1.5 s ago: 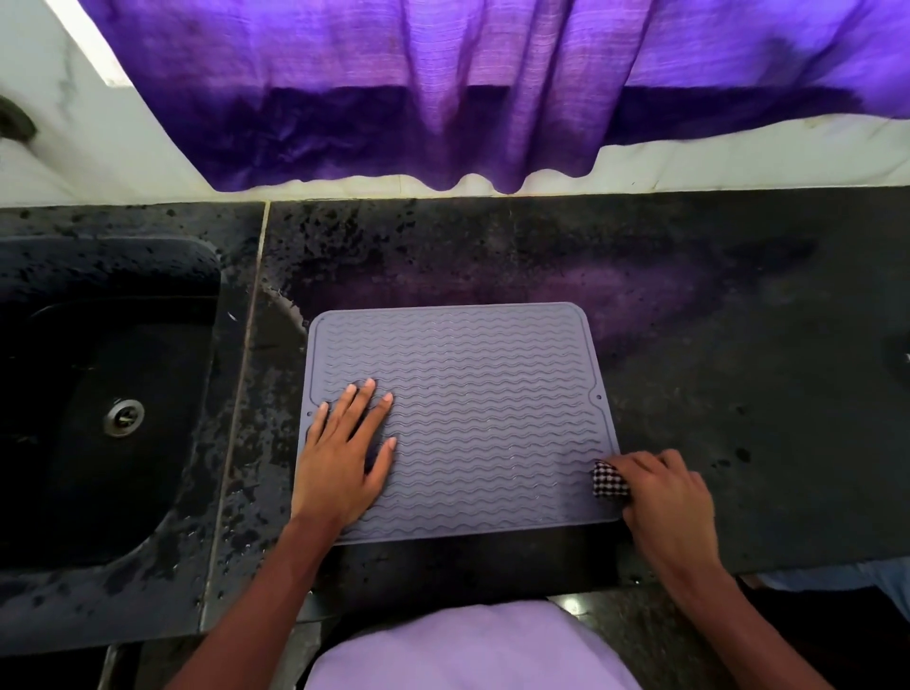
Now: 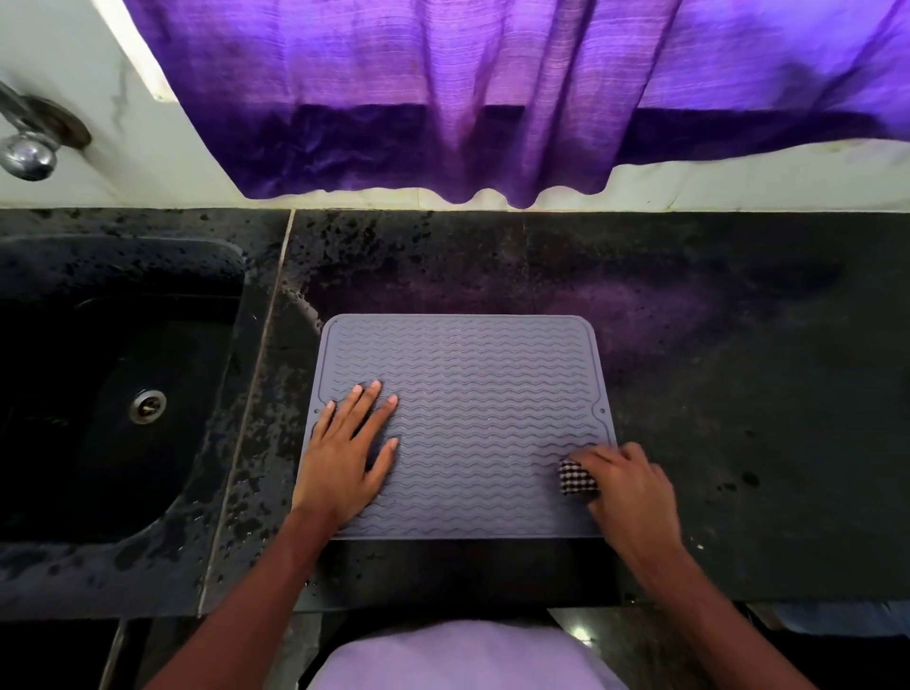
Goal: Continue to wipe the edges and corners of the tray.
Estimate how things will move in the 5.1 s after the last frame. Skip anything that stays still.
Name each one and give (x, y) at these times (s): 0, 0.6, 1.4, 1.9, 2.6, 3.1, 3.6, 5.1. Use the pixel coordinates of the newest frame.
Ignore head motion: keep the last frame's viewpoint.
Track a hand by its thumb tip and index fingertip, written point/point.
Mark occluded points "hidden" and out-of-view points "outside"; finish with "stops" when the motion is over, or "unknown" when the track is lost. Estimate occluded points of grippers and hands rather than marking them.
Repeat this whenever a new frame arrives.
black and white checkered cloth: (577, 477) (500, 459) (516, 447) (610, 428) (617, 501) (613, 436) (612, 532) (638, 451)
left hand: (390, 439)/(386, 396) (396, 437)/(385, 401) (408, 438)/(384, 396) (425, 428)/(406, 398) (564, 409)/(573, 372) (565, 409)/(573, 372) (564, 408)/(574, 372) (596, 379)/(590, 357)
right hand: (603, 515)/(574, 470) (513, 485)/(497, 438) (532, 468)/(511, 426) (624, 439)/(602, 418) (651, 547)/(616, 489) (638, 459)/(607, 425) (649, 590)/(611, 514) (617, 435)/(618, 418)

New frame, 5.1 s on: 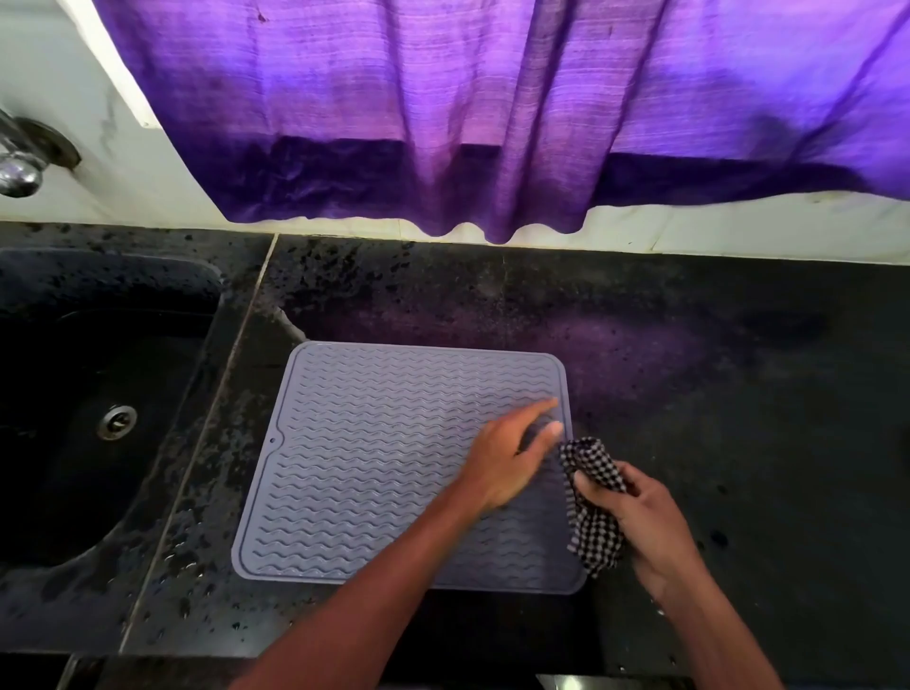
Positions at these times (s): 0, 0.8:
black and white checkered cloth: (593, 504) (640, 457)
left hand: (556, 424)/(554, 399) (656, 414)/(630, 408)
right hand: (572, 486)/(576, 466) (648, 458)/(675, 467)

